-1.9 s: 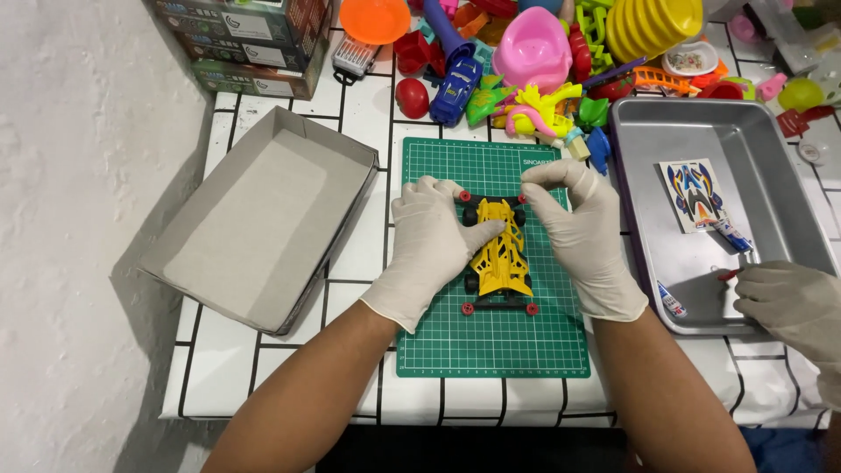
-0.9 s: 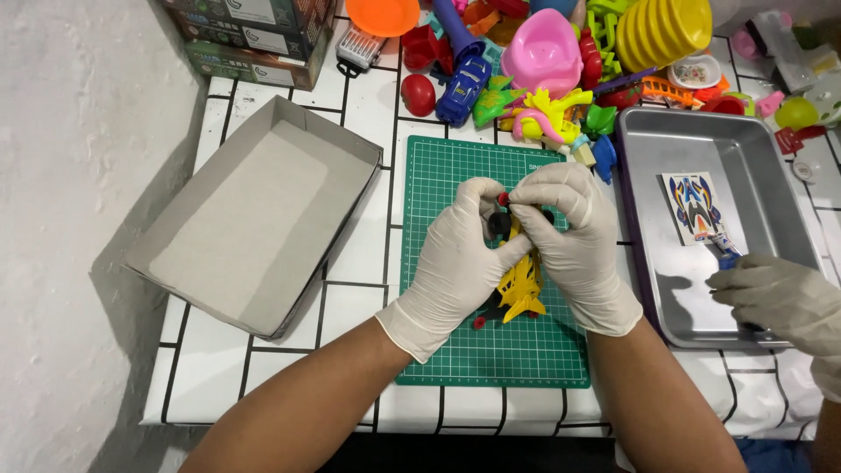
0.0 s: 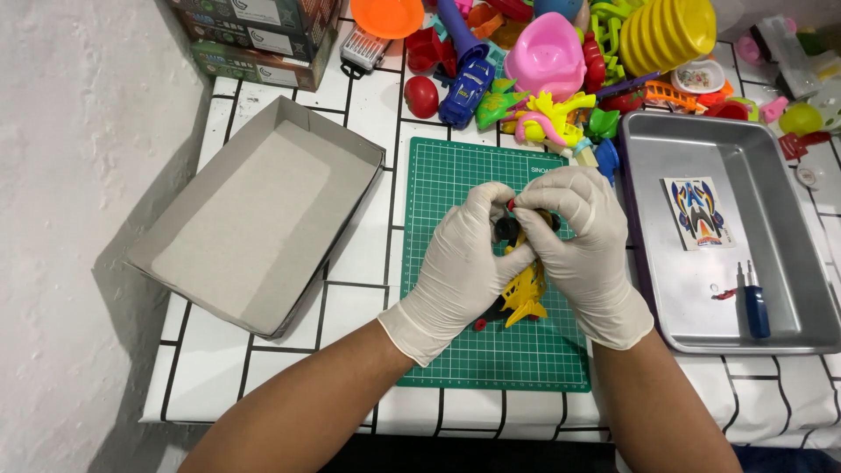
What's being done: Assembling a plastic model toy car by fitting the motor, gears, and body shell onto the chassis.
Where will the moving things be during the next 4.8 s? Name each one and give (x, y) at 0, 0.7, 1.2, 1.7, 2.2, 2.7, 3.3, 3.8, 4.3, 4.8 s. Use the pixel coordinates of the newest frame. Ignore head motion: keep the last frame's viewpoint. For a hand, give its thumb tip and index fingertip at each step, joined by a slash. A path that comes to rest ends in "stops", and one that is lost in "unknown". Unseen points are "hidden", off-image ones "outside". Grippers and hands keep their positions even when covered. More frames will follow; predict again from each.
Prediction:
left hand: (534, 243)/(512, 199) (534, 243)/(512, 197) (534, 244)/(511, 200) (528, 244)/(512, 201) (527, 234)/(505, 201) (512, 228)/(469, 205) (452, 189)/(452, 178) (416, 293)/(407, 289) (411, 284)/(401, 278) (504, 210)/(513, 205)
right hand: (513, 200)/(518, 199) (523, 203)/(530, 194) (516, 199)/(519, 202) (512, 199)/(518, 200) (511, 201)/(519, 192) (577, 183)/(582, 181) (549, 205)/(531, 175) (564, 197)/(555, 178) (563, 196)/(555, 178) (522, 230)/(540, 210)

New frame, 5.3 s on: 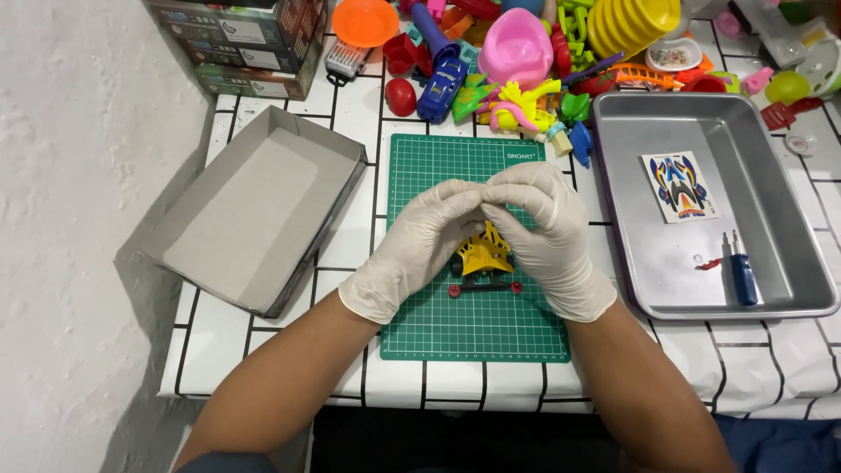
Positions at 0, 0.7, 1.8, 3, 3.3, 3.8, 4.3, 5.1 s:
left hand: (480, 195)/(488, 192) (488, 201)/(489, 194) (504, 301)/(519, 250) (505, 295)/(511, 259) stops
right hand: (480, 197)/(485, 191) (486, 195)/(485, 191) (522, 283)/(519, 273) (525, 291)/(518, 287) (524, 290)/(520, 289) stops

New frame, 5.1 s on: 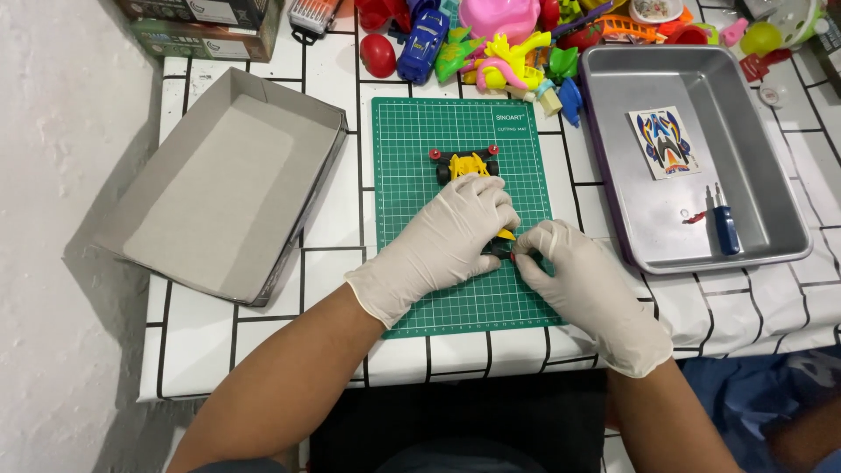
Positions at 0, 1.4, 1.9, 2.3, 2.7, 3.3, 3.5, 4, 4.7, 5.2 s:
yellow model toy car: (470, 202) (480, 213) (480, 216) (475, 219) (476, 220) (474, 220) (487, 213) (570, 235) (514, 189) (470, 227)
shallow gray cardboard box: (227, 185) (227, 185) (227, 185) (227, 185) (227, 185) (271, 185) (323, 176) (445, 207) (462, 205) (462, 205)
small red guide roller: hidden (453, 269) (453, 273) (449, 275) (446, 277) (444, 278) (455, 272) (531, 298) (477, 270) hidden
left hand: (500, 264)/(504, 228) (438, 164)/(435, 174) (475, 210)/(453, 221) (466, 216)/(448, 226) (213, 168)/(160, 137) (190, 204)/(181, 194) (239, 200)/(244, 189) (385, 228)/(379, 202) (518, 236)/(478, 183) (479, 252)/(452, 211)
right hand: (519, 259)/(521, 257) (536, 230)/(529, 221) (498, 219)/(502, 213) (488, 225)/(499, 221) (484, 223)/(499, 223) (486, 223)/(499, 226) (499, 223)/(511, 221) (580, 246)/(591, 243) (533, 195)/(538, 196) (486, 228)/(499, 232)

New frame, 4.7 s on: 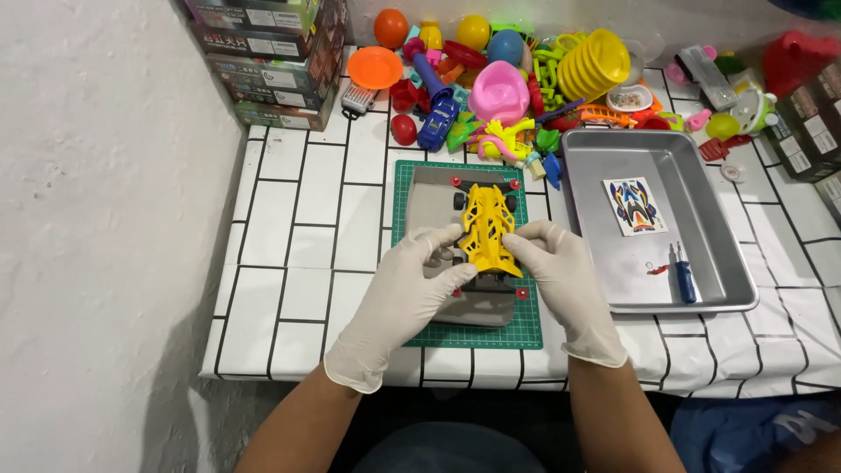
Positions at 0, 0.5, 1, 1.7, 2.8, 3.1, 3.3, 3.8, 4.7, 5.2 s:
yellow model toy car: (488, 234) (459, 261) (456, 259) (453, 221) stops
small red guide roller: (457, 292) hidden hidden (433, 297) (433, 296) (430, 273) (428, 258) stops
left hand: (480, 265)/(459, 228) (461, 279)/(446, 248) (463, 264)/(451, 247) (391, 226)/(390, 211) (402, 231)/(405, 222) stops
right hand: (503, 239)/(510, 241) (471, 263)/(482, 267) (477, 268)/(487, 268) (537, 259)/(526, 244) (436, 296)/(434, 295) (432, 277)/(432, 282) (431, 261)/(437, 263) (436, 261)/(438, 262) (428, 262)/(427, 258) (427, 268)/(432, 263)

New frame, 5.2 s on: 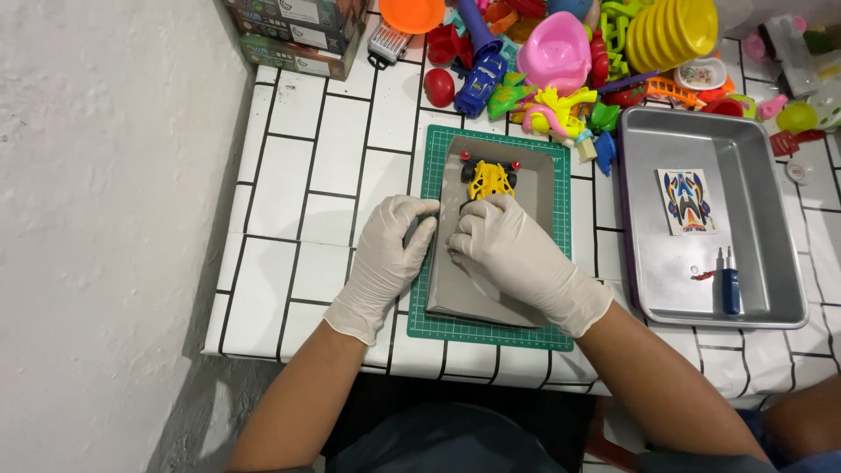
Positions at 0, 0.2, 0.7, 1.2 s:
left hand: (435, 216)/(438, 204) (436, 216)/(439, 204) (437, 217)/(439, 205) (488, 219)/(488, 199)
right hand: (456, 255)/(463, 251) (456, 259)/(461, 245) (479, 255)/(477, 229) (686, 227)/(735, 193)

